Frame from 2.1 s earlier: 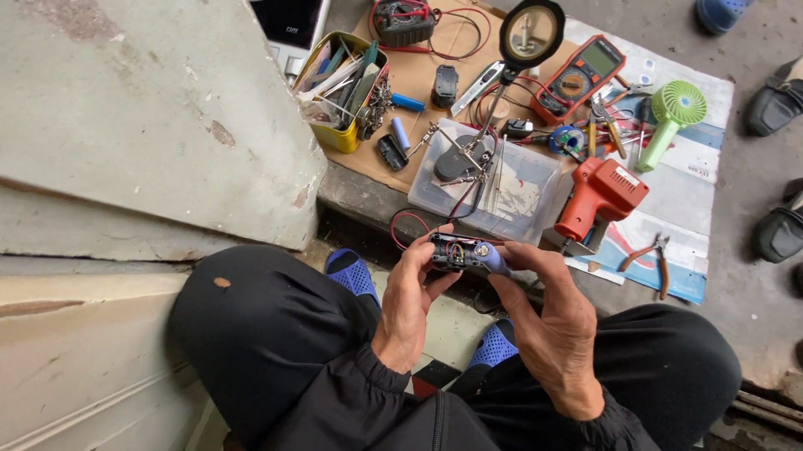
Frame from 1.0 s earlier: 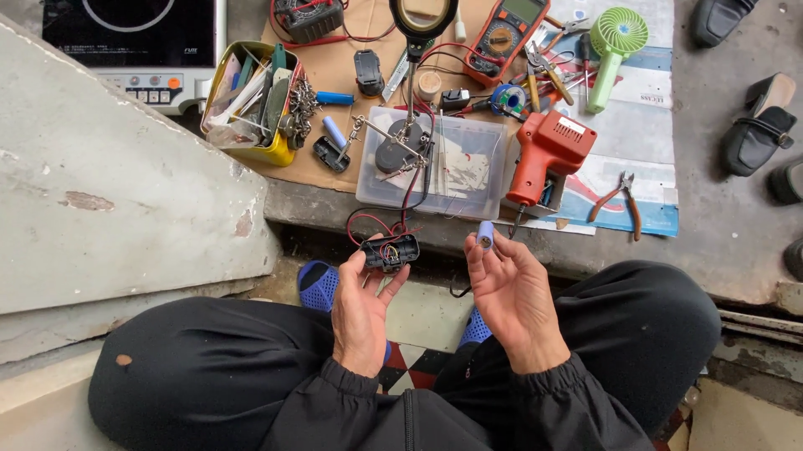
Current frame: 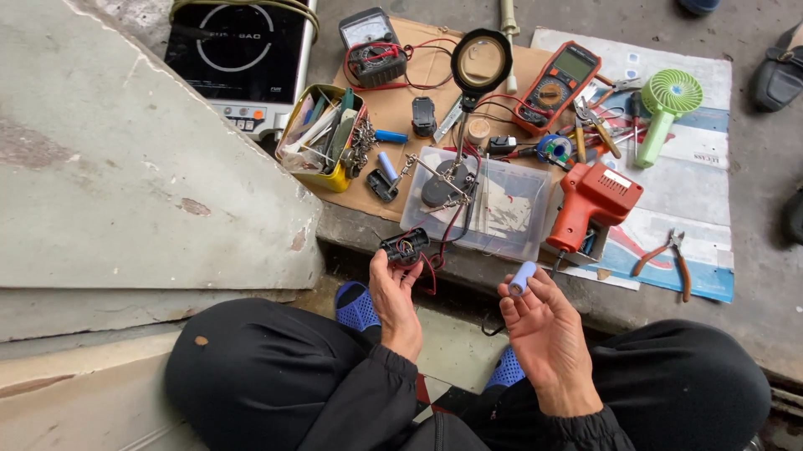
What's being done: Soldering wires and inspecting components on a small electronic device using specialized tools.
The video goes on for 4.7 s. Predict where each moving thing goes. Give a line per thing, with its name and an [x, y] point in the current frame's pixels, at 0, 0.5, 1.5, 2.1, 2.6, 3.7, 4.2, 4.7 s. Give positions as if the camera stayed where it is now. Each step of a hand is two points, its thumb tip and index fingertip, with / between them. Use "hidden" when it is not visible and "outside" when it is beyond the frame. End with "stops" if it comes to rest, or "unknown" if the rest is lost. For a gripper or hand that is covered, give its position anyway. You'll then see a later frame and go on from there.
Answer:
black battery holder: [405, 246] [437, 238] [520, 172] stops
lavender cylindrical battery: [522, 278] [528, 284] [559, 289] [560, 294] [533, 289] [406, 279] [456, 242] [449, 256]
red multimeter probe: [432, 276] [432, 276] [432, 276] [432, 276] [432, 276] [450, 285] [521, 340] [485, 268]
left hand: [380, 256]/[397, 250] [409, 244]/[422, 232] [500, 166]/[504, 166] [492, 171]/[488, 168] [503, 279]/[498, 257] [425, 279]/[425, 263] [464, 247]/[458, 236] [460, 256]/[457, 258]
right hand: [531, 280]/[533, 269] [537, 284]/[533, 271] [570, 287]/[569, 276] [567, 295]/[572, 280] [539, 290]/[557, 278] [446, 295]/[442, 301] [524, 288]/[509, 292] [489, 288]/[493, 295]

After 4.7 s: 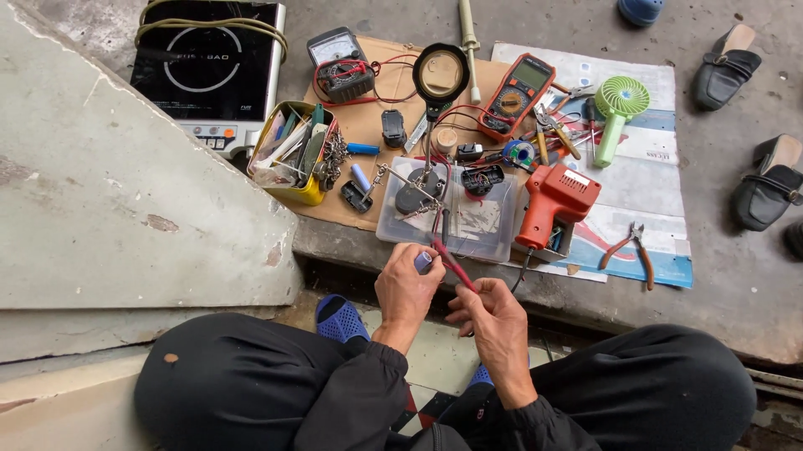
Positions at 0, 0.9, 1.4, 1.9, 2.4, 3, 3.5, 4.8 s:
lavender cylindrical battery: [423, 261] [392, 264] [388, 258] [394, 266] [400, 253] [397, 252] [396, 249] [386, 251]
red multimeter probe: [457, 269] [490, 237] [430, 266] [456, 262] [461, 265] [462, 266] [466, 269] [459, 273]
black multimeter probe: [445, 227] [462, 262] [423, 270] [451, 267] [445, 270] [445, 271] [448, 274] [440, 275]
left hand: [434, 260]/[431, 263] [400, 251]/[406, 236] [422, 241]/[426, 233] [405, 250]/[414, 233] [380, 248]/[398, 240] [377, 246]/[394, 241] [408, 259]/[400, 240] [379, 248]/[398, 241]
right hand: [461, 288]/[466, 294] [472, 267]/[462, 266] [437, 302]/[427, 285] [459, 272]/[446, 265] [451, 279]/[452, 274] [452, 280]/[454, 281] stops

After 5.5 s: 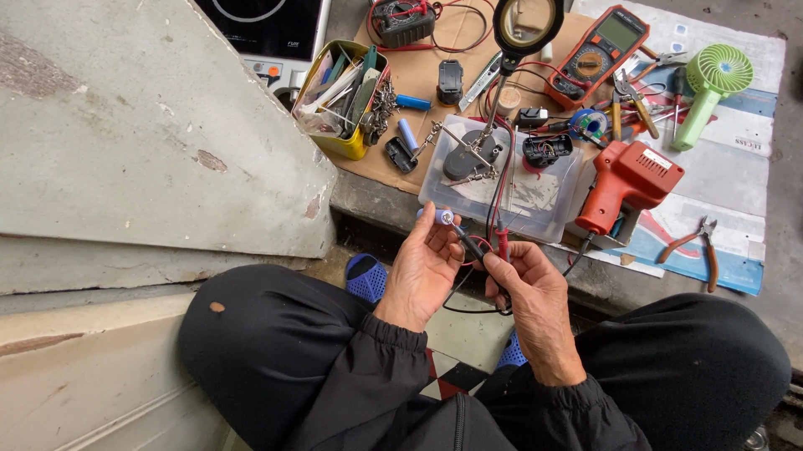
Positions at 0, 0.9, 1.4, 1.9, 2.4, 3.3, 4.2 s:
lavender cylindrical battery: [437, 217] [429, 211] [437, 209] [436, 206] [452, 212] [476, 225] [478, 230]
red multimeter probe: [503, 247] [498, 249] [496, 250] [509, 242] [565, 216] [536, 235] [532, 242]
black multimeter probe: [472, 247] [471, 247] [473, 244] [469, 238] [453, 244] hidden hidden
left hand: [430, 206]/[444, 212] [434, 205]/[451, 213] [447, 207]/[463, 211] [446, 202]/[455, 207] [469, 227]/[464, 221] [484, 238]/[476, 223] [485, 243]/[479, 228]
right hand: [490, 257]/[494, 255] [486, 262]/[488, 260] [487, 261]/[485, 258] [493, 246]/[491, 246] [546, 238]/[537, 221] [534, 237]/[530, 223] [536, 239]/[526, 235]

